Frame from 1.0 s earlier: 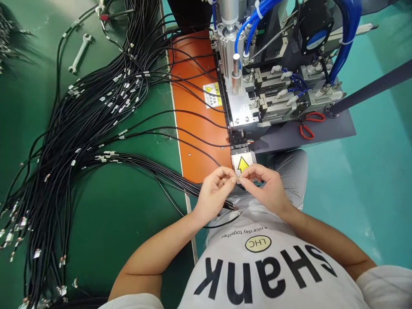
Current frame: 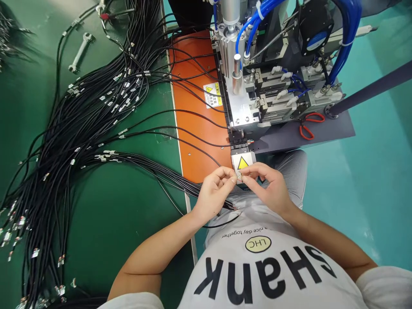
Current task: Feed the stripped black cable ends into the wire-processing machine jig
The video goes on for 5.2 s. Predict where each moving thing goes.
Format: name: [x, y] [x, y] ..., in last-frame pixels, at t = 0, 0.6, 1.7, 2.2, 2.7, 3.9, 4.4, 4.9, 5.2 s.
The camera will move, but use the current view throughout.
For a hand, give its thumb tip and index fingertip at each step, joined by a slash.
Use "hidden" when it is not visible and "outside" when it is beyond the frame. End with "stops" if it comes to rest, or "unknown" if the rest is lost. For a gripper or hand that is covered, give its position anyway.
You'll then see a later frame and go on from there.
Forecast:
black cable with stripped end: [196, 186] [198, 185] [204, 181] [200, 178] [186, 172] [194, 156] stops
black cable with stripped end: hidden hidden hidden hidden hidden [187, 186] [196, 184] [202, 185] [203, 187]
left hand: [237, 177]/[236, 180] [241, 195]/[246, 195] [245, 186]/[245, 184] [241, 184]/[239, 179] [225, 186]/[227, 182] [222, 202]/[228, 198] [236, 197]/[244, 190] [243, 200]/[253, 191] [249, 197]/[254, 193]
right hand: [244, 178]/[241, 175] [245, 186]/[248, 192] [252, 181]/[253, 186] [255, 176]/[255, 179] [271, 171]/[268, 169] [268, 182]/[267, 177] [256, 201]/[253, 196] [259, 196]/[259, 193] [261, 192]/[259, 192]

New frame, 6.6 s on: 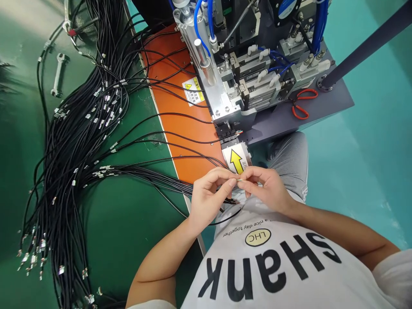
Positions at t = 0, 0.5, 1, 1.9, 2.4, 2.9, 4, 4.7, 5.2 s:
left hand: [236, 182]/[239, 180] [232, 179]/[234, 176] [233, 181]/[234, 178] [234, 180]/[232, 176] [233, 180]/[231, 176] [233, 180]/[235, 179] [231, 177]/[231, 177] stops
right hand: [237, 184]/[242, 187] [236, 182]/[238, 182] [238, 181]/[239, 180] [238, 182]/[238, 179] [238, 181]/[240, 179] [237, 184]/[240, 185] [236, 182]/[236, 188] [236, 183]/[237, 188] [236, 180]/[237, 181]

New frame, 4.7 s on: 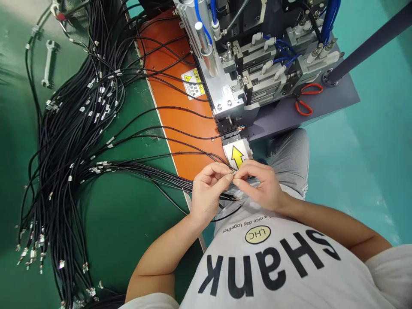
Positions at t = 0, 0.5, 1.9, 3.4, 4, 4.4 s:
left hand: [234, 176]/[230, 175] [232, 175]/[232, 176] [234, 175]/[233, 176] [237, 183]/[237, 181] [238, 184]/[238, 183] [237, 179]/[237, 178]
right hand: [237, 181]/[239, 186] [238, 178]/[239, 179] [243, 175]/[244, 179] [237, 176]/[240, 187] [239, 177]/[242, 182] [243, 169]/[247, 175]

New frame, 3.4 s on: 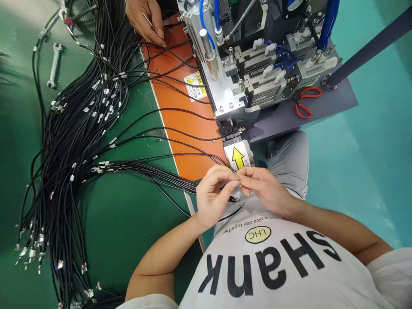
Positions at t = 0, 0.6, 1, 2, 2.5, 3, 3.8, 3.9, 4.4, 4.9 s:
black cable with stripped end: [189, 181] [190, 181] [188, 175] [189, 175] [189, 176] [191, 176] [188, 167] stops
left hand: [238, 183]/[237, 181] [239, 184]/[239, 183] [238, 180]/[238, 178] [238, 179]/[237, 178] [238, 179]/[236, 178] [238, 179]/[235, 179] [228, 190]/[225, 190] [227, 189]/[223, 190] [230, 172]/[227, 164] [220, 197]/[222, 200]
right hand: [238, 176]/[240, 186] [239, 177]/[243, 182] [244, 169]/[247, 175] [247, 171]/[247, 175] [246, 174]/[246, 176] [244, 176]/[246, 179] [259, 162]/[257, 165] [259, 162]/[256, 165] [262, 161]/[259, 162] [266, 160]/[263, 162]

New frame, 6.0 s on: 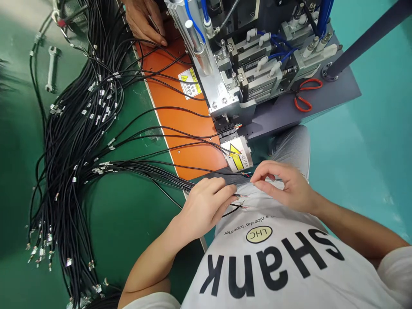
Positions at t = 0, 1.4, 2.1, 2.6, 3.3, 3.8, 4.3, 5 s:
left hand: [234, 198]/[235, 192] [232, 185]/[233, 184] [232, 189]/[237, 182] [233, 186]/[232, 183] [228, 183]/[229, 181] stops
right hand: [256, 186]/[254, 185] [244, 186]/[243, 187] [240, 186]/[242, 189] [238, 186]/[240, 189] [237, 184]/[239, 189] [237, 183]/[237, 181] [237, 182]/[237, 184] [237, 182]/[238, 185]

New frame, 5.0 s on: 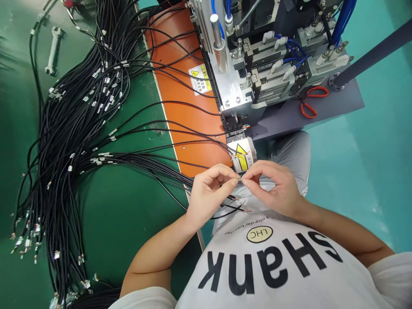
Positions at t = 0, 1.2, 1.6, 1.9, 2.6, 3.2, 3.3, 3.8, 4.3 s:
black cable with stripped end: [187, 178] [189, 178] [188, 179] [188, 179] [189, 179] [189, 179] [190, 180] [187, 181] [183, 187]
left hand: [239, 181]/[238, 181] [241, 181]/[238, 181] [242, 183]/[239, 182] [242, 183]/[239, 181] [243, 184]/[240, 182] [244, 185]/[241, 185] [245, 186]/[241, 182] [242, 186]/[239, 187] [246, 188]/[241, 190]

